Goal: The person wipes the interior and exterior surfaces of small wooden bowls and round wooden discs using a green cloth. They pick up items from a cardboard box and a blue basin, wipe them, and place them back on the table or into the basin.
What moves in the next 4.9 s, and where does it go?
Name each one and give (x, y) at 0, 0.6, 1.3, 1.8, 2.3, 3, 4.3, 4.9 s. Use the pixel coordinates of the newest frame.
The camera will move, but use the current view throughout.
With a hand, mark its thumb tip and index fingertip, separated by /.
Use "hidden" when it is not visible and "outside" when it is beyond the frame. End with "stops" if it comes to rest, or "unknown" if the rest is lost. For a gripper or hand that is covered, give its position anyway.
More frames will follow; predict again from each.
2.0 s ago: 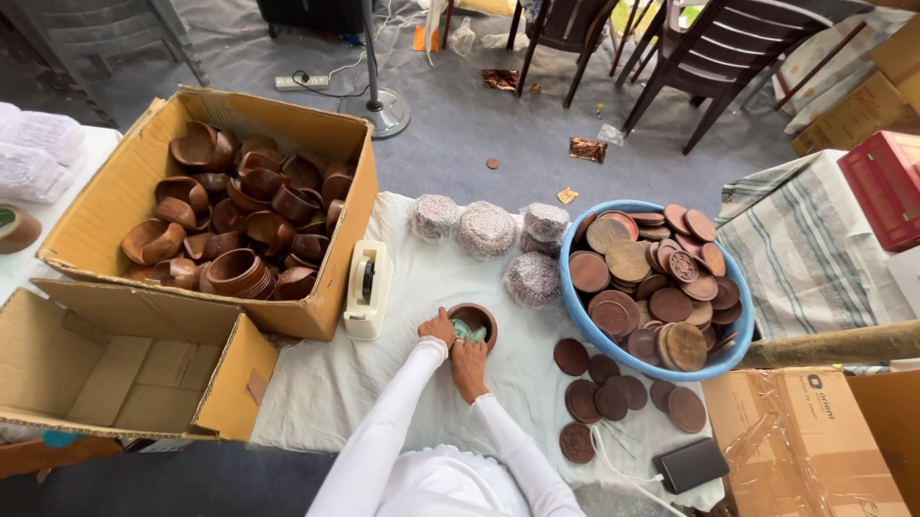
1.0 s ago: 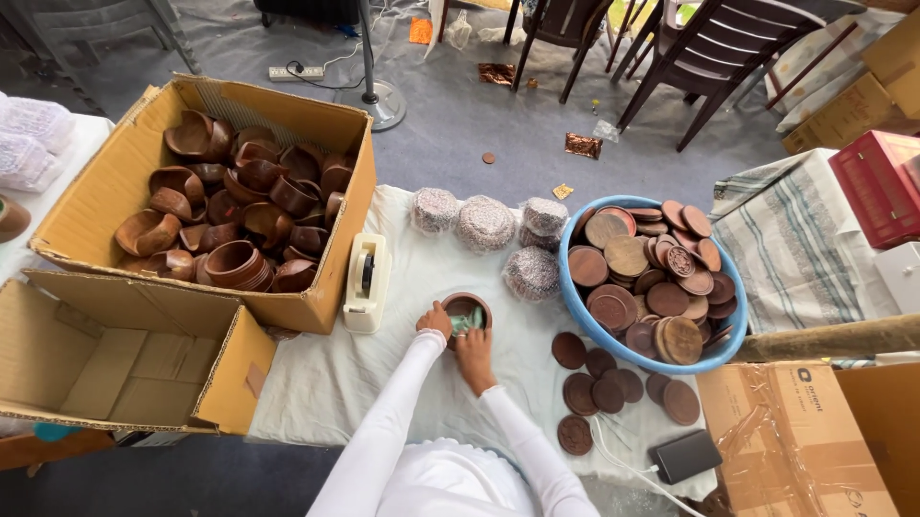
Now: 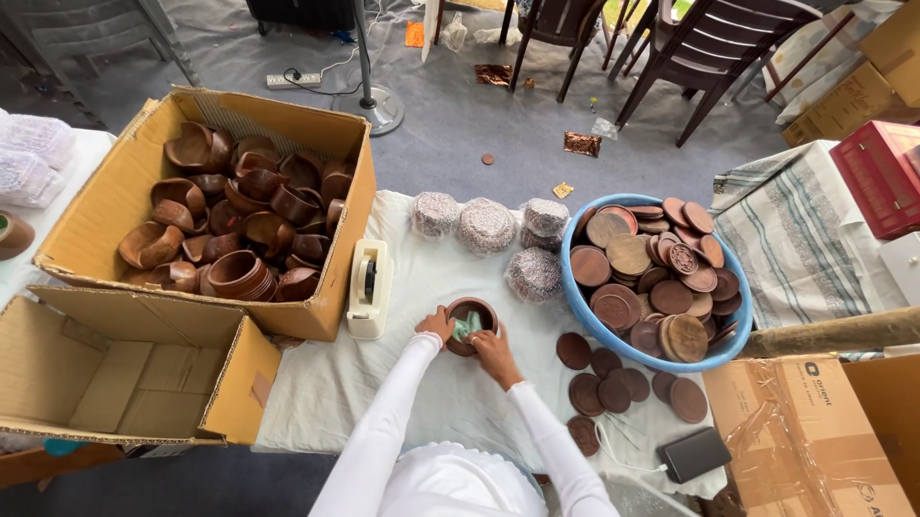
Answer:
right hand: (479, 348)/(468, 335) (469, 350)/(461, 335) (479, 346)/(473, 339) (481, 346)/(475, 340) (473, 346)/(469, 343) (460, 342)/(460, 338) stops

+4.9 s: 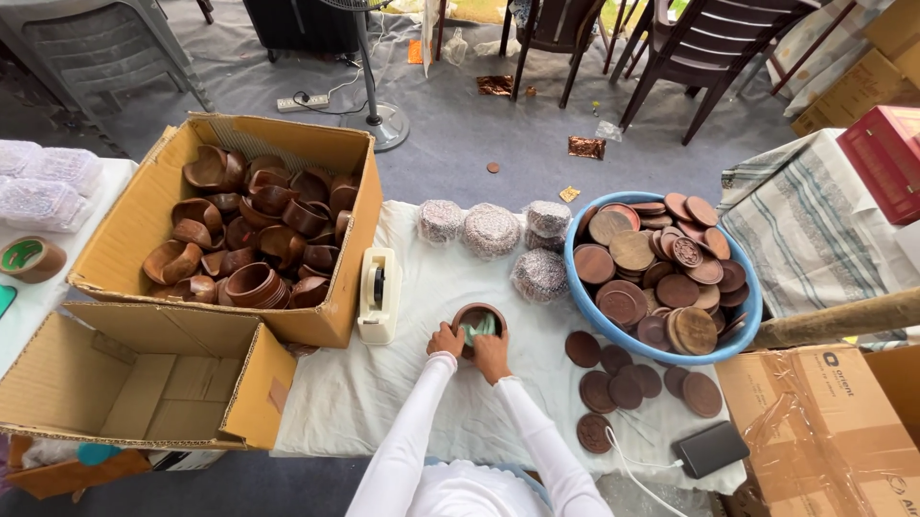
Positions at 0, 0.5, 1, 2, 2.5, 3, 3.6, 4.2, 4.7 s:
small wooden bowl: (479, 327) (473, 323) (476, 325) (460, 326) (477, 324) (464, 320) (468, 329) (458, 335) (468, 342)
green cloth: (480, 327) (470, 320) (514, 329) (466, 287) (481, 284) (475, 282) (475, 306) (473, 322) (488, 309)
left hand: (464, 326)/(449, 326) (460, 327)/(441, 322) (479, 352)/(477, 342) (461, 325)/(458, 305) (472, 320)/(473, 313) (456, 309)/(462, 301) (461, 310)/(466, 310) (443, 326)/(449, 320) (468, 324)/(466, 317)
right hand: (477, 348)/(475, 347) (465, 348)/(467, 337) (534, 317)/(540, 304) (455, 298)/(458, 292) (485, 282)/(482, 279) (464, 301)/(468, 284) (481, 293)/(481, 298) (477, 296)/(475, 301) (481, 310)/(483, 312)

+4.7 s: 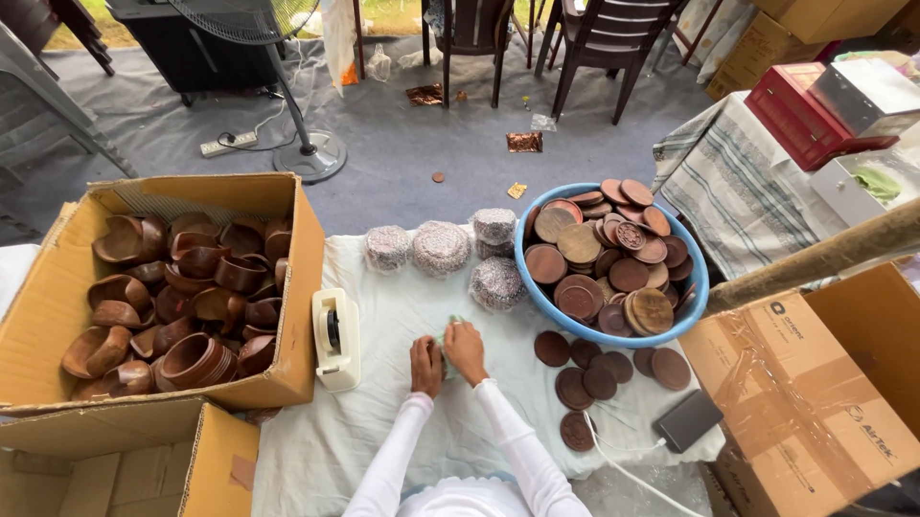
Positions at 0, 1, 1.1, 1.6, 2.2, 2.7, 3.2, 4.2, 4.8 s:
small wooden bowl: (440, 360) (446, 363) (446, 362) (444, 356) (447, 339) (450, 357) (448, 357) (443, 358) (454, 354)
green cloth: (454, 323) (443, 336) (449, 307) (447, 315) (463, 303) (462, 354) (455, 307) (453, 313) (452, 317)
left hand: (437, 343)/(433, 336) (432, 333)/(436, 342) (432, 335)/(434, 333) (431, 362)/(436, 361) (444, 326)/(444, 323) (435, 339)/(439, 350) (442, 330)/(447, 326) (435, 354)/(436, 346) (447, 332)/(453, 333)
right hand: (447, 326)/(450, 327) (442, 320)/(447, 329) (434, 325)/(439, 315) (439, 314)/(445, 319) (444, 325)/(448, 303) (460, 316)/(459, 324) (442, 325)/(441, 310) (444, 321)/(442, 313) (454, 315)/(450, 309)

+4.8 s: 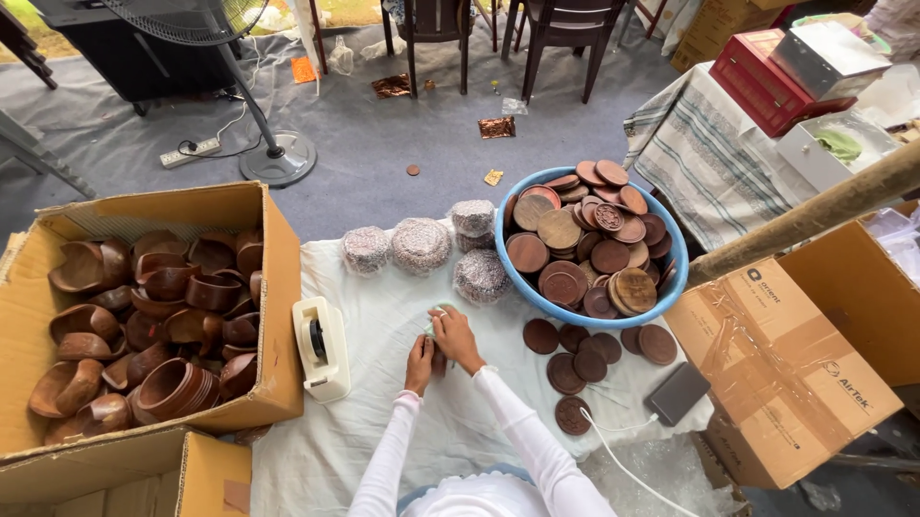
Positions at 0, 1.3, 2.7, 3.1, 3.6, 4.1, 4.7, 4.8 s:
green cloth: (433, 320) (430, 304) (417, 325) (447, 305) (451, 353) (431, 309) (414, 322) (424, 295)
left hand: (429, 335)/(436, 335) (426, 350)/(427, 340) (423, 364)/(425, 362) (427, 317)/(432, 319) (421, 338)/(427, 342) (427, 339)/(428, 332) (436, 363)/(430, 356) (430, 349)/(427, 338)
right hand: (434, 319)/(430, 312) (421, 324)/(416, 305) (421, 313)/(425, 321) (429, 326)/(433, 302) (431, 318)/(436, 331) (428, 332)/(424, 313) (416, 311)/(419, 316) (417, 313)/(414, 309)

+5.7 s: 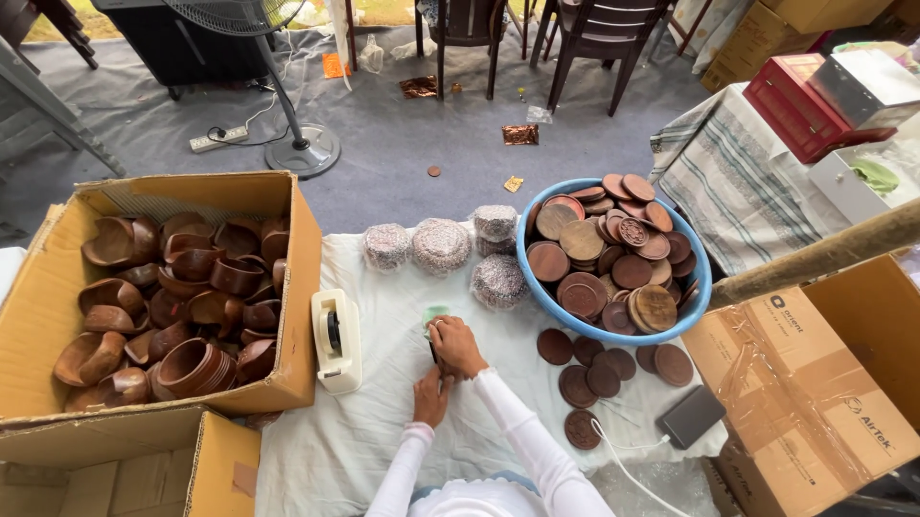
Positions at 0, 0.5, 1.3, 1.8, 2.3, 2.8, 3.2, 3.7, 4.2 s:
green cloth: (434, 314) (426, 312) (457, 312) (440, 305) (444, 299) (430, 346) (435, 313) (429, 303) (429, 304)
left hand: (451, 374)/(446, 367) (427, 359)/(424, 343) (461, 354)/(462, 348) (452, 374)/(443, 359) (440, 343)/(436, 337) (454, 401)/(444, 383) (452, 386)/(442, 368) (442, 368)/(436, 355) (440, 346)/(436, 343)
right hand: (430, 328)/(430, 328) (418, 339)/(415, 318) (453, 319)/(454, 321) (430, 327)/(430, 313) (434, 322)/(435, 302) (435, 335)/(441, 342) (432, 338)/(426, 322) (422, 332)/(420, 310) (433, 316)/(423, 312)

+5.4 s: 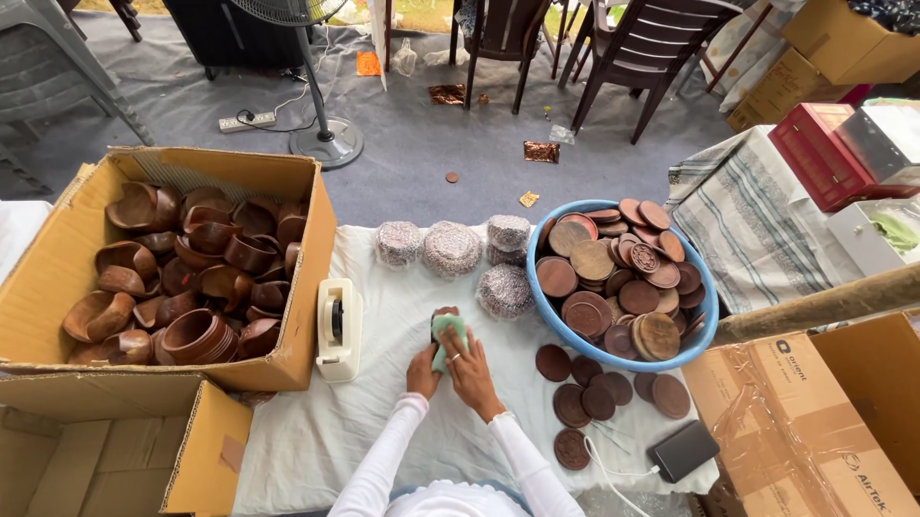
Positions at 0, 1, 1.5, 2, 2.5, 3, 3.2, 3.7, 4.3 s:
small wooden bowl: (446, 330) (445, 329) (447, 360) (445, 330) (452, 337) (448, 362) (448, 373) (456, 340) (431, 367)
green cloth: (448, 332) (433, 322) (437, 318) (434, 332) (430, 332) (438, 336) (446, 324) (443, 338) (428, 332)
left hand: (440, 367)/(439, 341) (433, 352)/(430, 343) (453, 382)/(440, 371) (430, 356)/(431, 352) (432, 363)/(432, 355) (455, 384)/(436, 377) (452, 392)/(438, 383) (436, 360)/(439, 349) (434, 383)/(424, 379)
right hand: (447, 358)/(440, 331) (428, 353)/(428, 326) (429, 318)/(438, 329) (429, 362)/(427, 338) (421, 367)/(423, 340) (437, 320)/(447, 324) (439, 327)/(443, 329) (432, 364)/(433, 342) (424, 320)/(436, 327)

